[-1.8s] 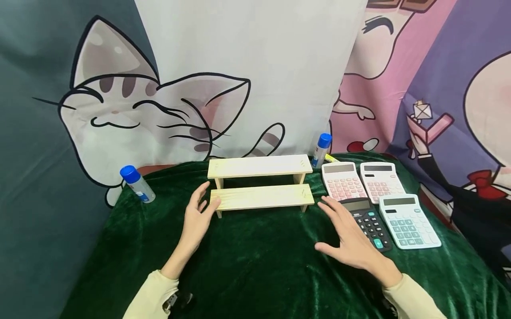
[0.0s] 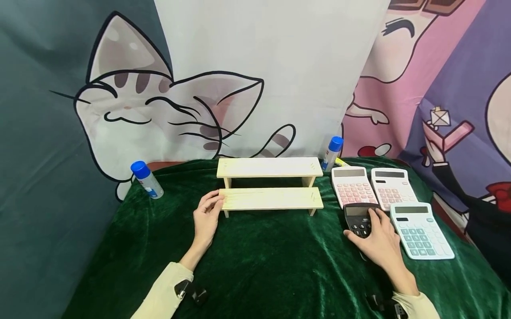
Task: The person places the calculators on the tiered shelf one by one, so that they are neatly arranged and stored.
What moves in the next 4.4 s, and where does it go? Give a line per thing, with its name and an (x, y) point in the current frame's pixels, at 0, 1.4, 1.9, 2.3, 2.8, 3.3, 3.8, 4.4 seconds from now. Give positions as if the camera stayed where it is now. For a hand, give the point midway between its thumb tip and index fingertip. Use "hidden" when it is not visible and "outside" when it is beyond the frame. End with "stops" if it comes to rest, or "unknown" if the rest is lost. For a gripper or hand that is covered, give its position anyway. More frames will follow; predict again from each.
black calculator: (367, 229) (261, 169) (254, 165) (254, 163) (253, 165) (248, 163) stops
right hand: (358, 220) (253, 164) (241, 156) (260, 171) (264, 178) (252, 180) (248, 180) (272, 181)

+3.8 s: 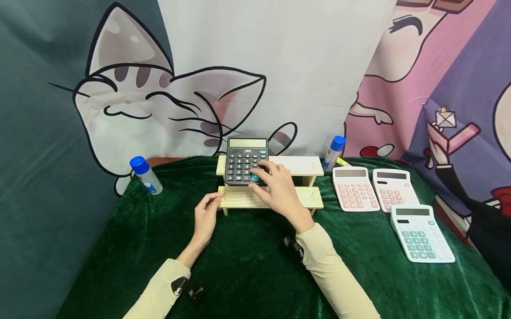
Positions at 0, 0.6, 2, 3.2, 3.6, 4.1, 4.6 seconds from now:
light blue calculator: (422, 233) (422, 233) (419, 230) (417, 225) (401, 211) (351, 187) (307, 166)
right hand: (248, 179) (273, 180) (423, 229) (419, 222) (401, 207) (350, 184) (306, 163)

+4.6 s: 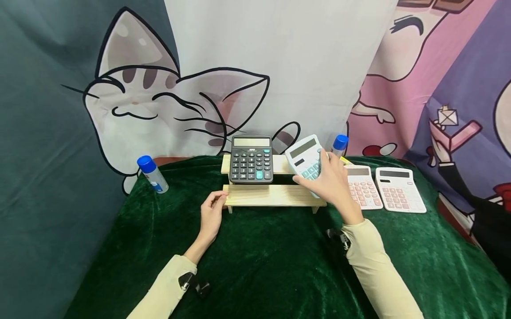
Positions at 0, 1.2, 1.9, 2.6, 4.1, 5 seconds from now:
light blue calculator: (311, 163) (300, 161) (295, 159) stops
right hand: (309, 162) (305, 176) (295, 174) (293, 172) (353, 180) (354, 188)

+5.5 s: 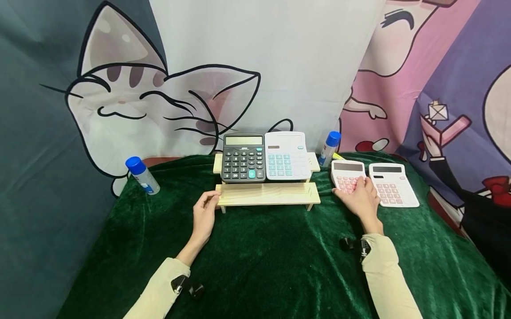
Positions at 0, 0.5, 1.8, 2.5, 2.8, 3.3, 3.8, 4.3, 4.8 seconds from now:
pink calculator: (350, 181) (351, 172) (310, 166) (248, 211) (247, 217) (258, 205) (252, 201) (247, 198) (244, 195)
right hand: (348, 184) (352, 174) (306, 173) (249, 223) (246, 228) (254, 216) stops

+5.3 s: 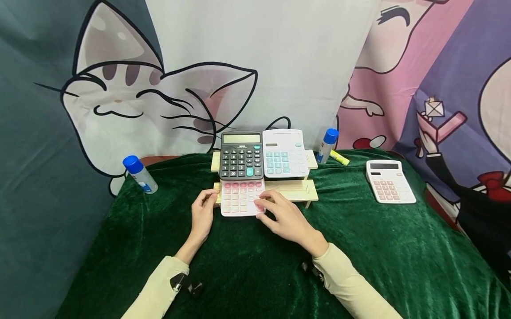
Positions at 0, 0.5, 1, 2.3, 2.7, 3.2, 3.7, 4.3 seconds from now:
white calculator with pink keys: (390, 182) (390, 182) (390, 182) (389, 181) (391, 181) (390, 163) (367, 154) (314, 199)
right hand: (255, 211) (284, 193) (357, 171) (393, 190) (395, 189) (395, 173) (373, 165) (325, 207)

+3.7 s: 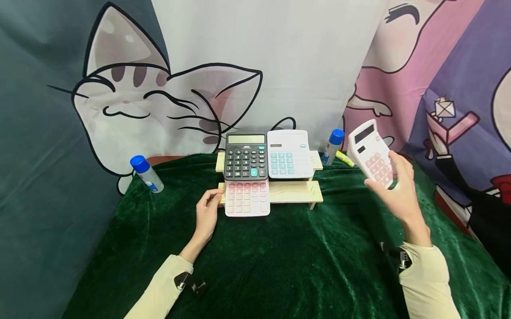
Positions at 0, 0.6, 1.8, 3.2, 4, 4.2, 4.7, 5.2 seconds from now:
white calculator with pink keys: (373, 155) (317, 200) (303, 200) (291, 194) (290, 190) stops
right hand: (380, 166) (329, 209) (304, 210) (294, 205) (292, 200) stops

